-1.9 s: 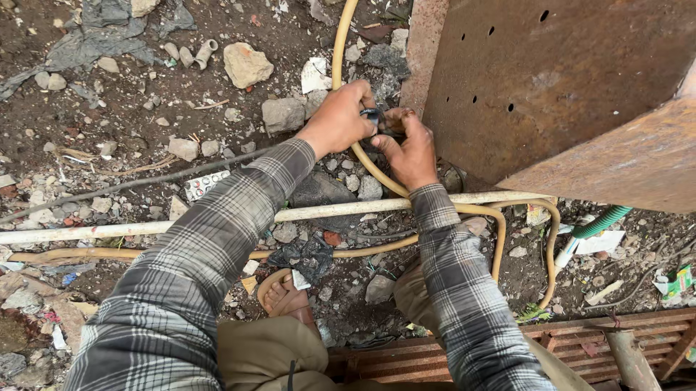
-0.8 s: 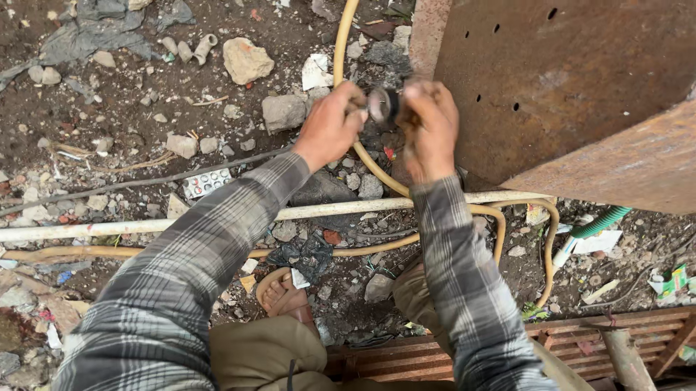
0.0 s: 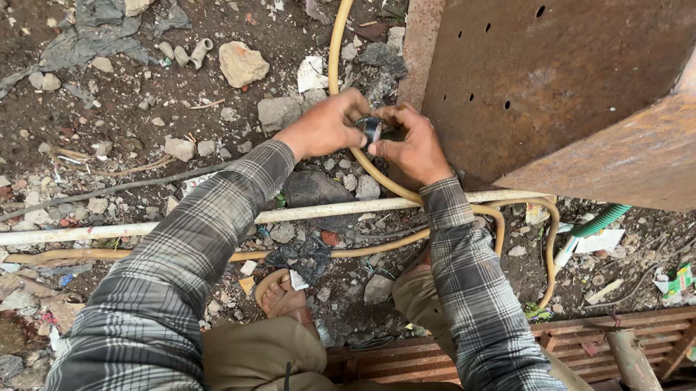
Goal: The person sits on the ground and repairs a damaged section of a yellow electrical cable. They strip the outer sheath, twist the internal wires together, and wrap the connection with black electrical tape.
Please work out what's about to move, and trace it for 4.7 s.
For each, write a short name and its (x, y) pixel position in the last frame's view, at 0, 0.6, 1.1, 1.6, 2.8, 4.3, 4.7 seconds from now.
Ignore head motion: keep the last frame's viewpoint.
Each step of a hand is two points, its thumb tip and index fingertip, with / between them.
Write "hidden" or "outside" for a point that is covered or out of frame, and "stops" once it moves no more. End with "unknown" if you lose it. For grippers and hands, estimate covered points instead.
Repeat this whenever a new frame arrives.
black electrical tape roll: (370, 131) (368, 122) (374, 117) (365, 108) (369, 128) (371, 127) (373, 122)
thin grey electrical cable: (172, 179) (170, 181) (169, 194) (173, 180) (172, 188) (171, 178) (169, 182)
left hand: (363, 143)/(365, 113) (365, 130)/(366, 101) (377, 138)/(368, 118) (380, 114)/(361, 103) (359, 144)/(360, 117) (366, 150)/(362, 121) (373, 141)/(368, 109)
right hand: (368, 150)/(375, 118) (367, 140)/(381, 107) (383, 130)/(385, 111) (383, 131)/(383, 134) (370, 148)/(382, 111) (384, 125)/(385, 110) (376, 149)/(382, 108)

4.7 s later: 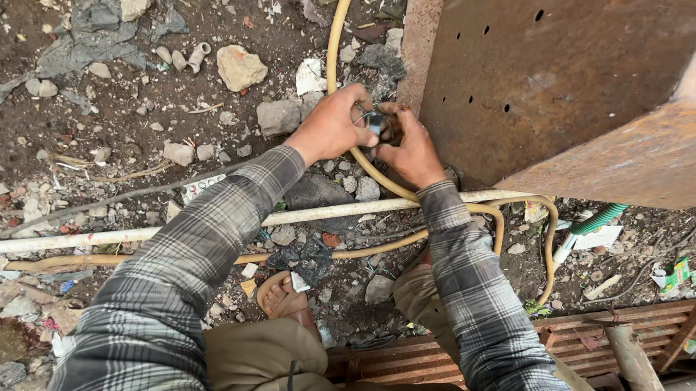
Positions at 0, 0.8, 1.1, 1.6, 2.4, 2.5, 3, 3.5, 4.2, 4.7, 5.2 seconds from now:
black electrical tape roll: (372, 124) (371, 115) (360, 84) (377, 133) (372, 130) (376, 134) (374, 124) (372, 106) (371, 119) (376, 124) (380, 129)
thin grey electrical cable: (169, 187) (170, 187) (169, 183) (174, 187) (170, 182) (173, 183) (171, 179) (173, 193) (170, 165) (172, 166) (176, 186)
left hand: (372, 143)/(366, 110) (381, 113)/(376, 126) (372, 88)/(361, 78) (381, 140)/(369, 112) (357, 131)/(359, 121) (359, 130)/(360, 121) (359, 123)/(354, 114) (354, 113)/(357, 106) (362, 117)/(353, 113) (367, 137)/(360, 131) (356, 110)/(358, 107)
right hand: (375, 150)/(381, 109) (379, 129)/(385, 126) (387, 120)/(388, 125) (387, 113)/(392, 123) (376, 146)/(383, 112) (377, 145)/(384, 110) (381, 128)/(384, 97) (390, 97)/(397, 82) (385, 102)/(392, 89) (367, 101)/(373, 78) (388, 126)/(393, 119)

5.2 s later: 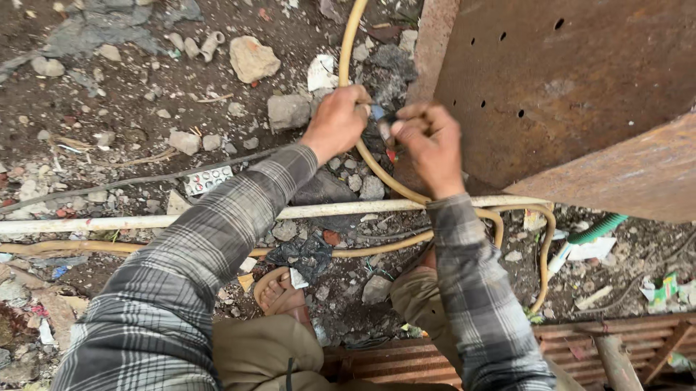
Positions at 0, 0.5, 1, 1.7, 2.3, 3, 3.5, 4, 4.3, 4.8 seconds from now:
black electrical tape roll: (388, 129) (384, 131) (373, 89) (375, 135) (376, 106) (374, 122) (366, 128) (374, 128) (374, 114) (379, 99)
thin grey electrical cable: (179, 175) (178, 161) (178, 166) (169, 175) (176, 152) (171, 167) (173, 165) (171, 177) stops
left hand: (364, 109)/(366, 106) (378, 120)/(370, 110) (374, 125)/(364, 111) (378, 125)/(369, 108) (374, 125)/(372, 109) (364, 109)/(363, 111) (363, 121)/(361, 107) (357, 137)/(361, 119) (375, 99)/(374, 123) (384, 113)/(378, 105)
right hand: (396, 126)/(401, 120) (390, 132)/(394, 125) (385, 91)/(388, 72) (381, 149)/(386, 132) (389, 102)/(383, 93) (386, 132)/(394, 112) (372, 139)/(380, 111) (377, 135)/(382, 109) (377, 126)/(389, 120) (387, 127)/(390, 117)

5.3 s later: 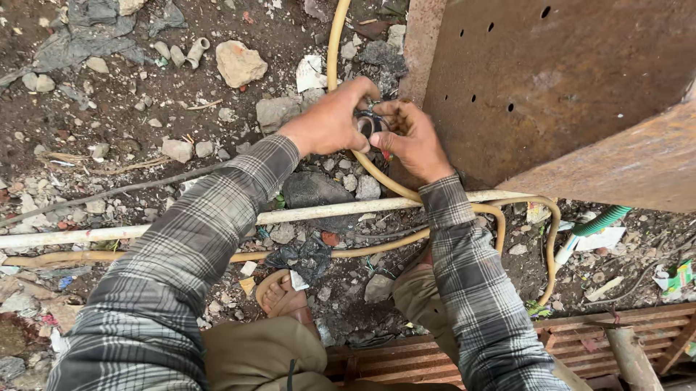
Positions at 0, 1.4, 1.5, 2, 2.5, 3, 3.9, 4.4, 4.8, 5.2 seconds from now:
black electrical tape roll: (370, 126) (369, 120) (363, 113) (374, 108) (372, 121) (373, 121) (360, 97) (375, 131) (371, 130) (371, 126)
left hand: (368, 152)/(375, 100) (358, 131)/(359, 111) (367, 125)/(364, 96) (378, 94)/(372, 96) (374, 143)/(376, 110) (368, 145)/(364, 106) (371, 115)/(365, 87) (375, 143)/(364, 108) (370, 141)/(355, 126) (368, 134)/(351, 135)
right hand: (377, 137)/(380, 113) (369, 128)/(377, 115) (371, 123)/(377, 117) (388, 119)/(394, 112) (387, 107)/(390, 104) (378, 134)/(381, 103) (383, 103)/(387, 117) (383, 114)/(386, 114) (368, 153)/(378, 113) (365, 148)/(380, 102)

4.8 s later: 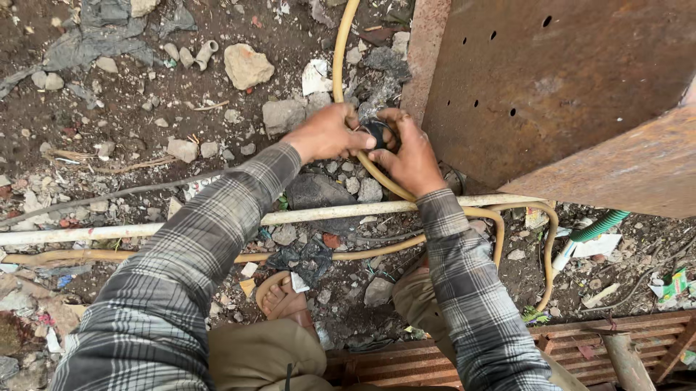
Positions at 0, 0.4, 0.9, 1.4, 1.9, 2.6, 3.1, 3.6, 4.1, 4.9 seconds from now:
black electrical tape roll: (373, 134) (373, 131) (373, 126) (378, 126) (384, 126) (393, 99) (383, 96) (372, 122) (373, 94) (377, 128)
thin grey electrical cable: (175, 184) (175, 184) (175, 181) (177, 171) (181, 186) (177, 156) (177, 182) stops
left hand: (372, 145)/(358, 131) (370, 138)/(354, 138) (378, 140)/(358, 122) (368, 127)/(364, 127) (373, 121)/(377, 117) (374, 123)/(369, 109) (362, 115)/(360, 114) (369, 130)/(361, 118) (368, 122)/(357, 122) (373, 117)/(369, 121)
right hand: (370, 156)/(380, 117) (368, 151)/(382, 106) (365, 142)/(378, 107) (374, 103)/(381, 82) (395, 136)/(399, 123) (387, 101)/(394, 95) (395, 96)/(407, 73) (388, 143)/(397, 137) (387, 87)/(396, 70) (380, 136)/(391, 123)

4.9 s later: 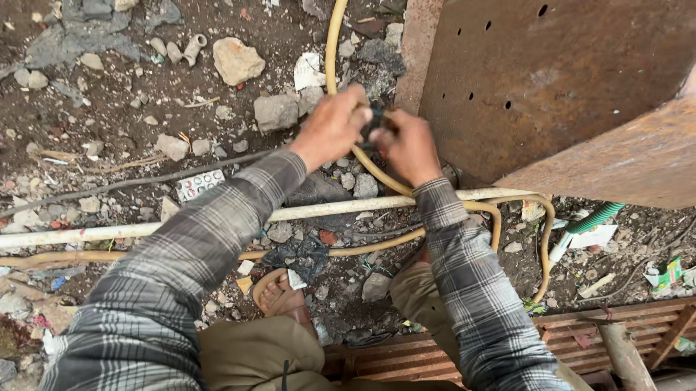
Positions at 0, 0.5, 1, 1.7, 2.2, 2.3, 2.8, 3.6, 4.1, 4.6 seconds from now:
black electrical tape roll: (372, 123) (364, 94) (369, 141) (372, 123) (362, 128) (363, 128) (364, 128) (364, 99) (366, 129) (366, 123)
left hand: (367, 112)/(364, 116) (382, 98)/(365, 113) (371, 140)/(378, 127) (365, 131)/(365, 117) (350, 144)/(352, 108) (355, 147)/(359, 114) (352, 144)/(357, 115) (365, 78)/(363, 99) (360, 125)/(356, 110) (366, 107)/(366, 115)
right hand: (376, 130)/(386, 117) (380, 126)/(384, 122) (384, 116)/(379, 118) (368, 133)/(387, 99) (352, 151)/(367, 109) (353, 150)/(368, 108) (356, 150)/(370, 107) (383, 119)/(386, 116) (373, 141)/(376, 114) (372, 139)/(377, 115)

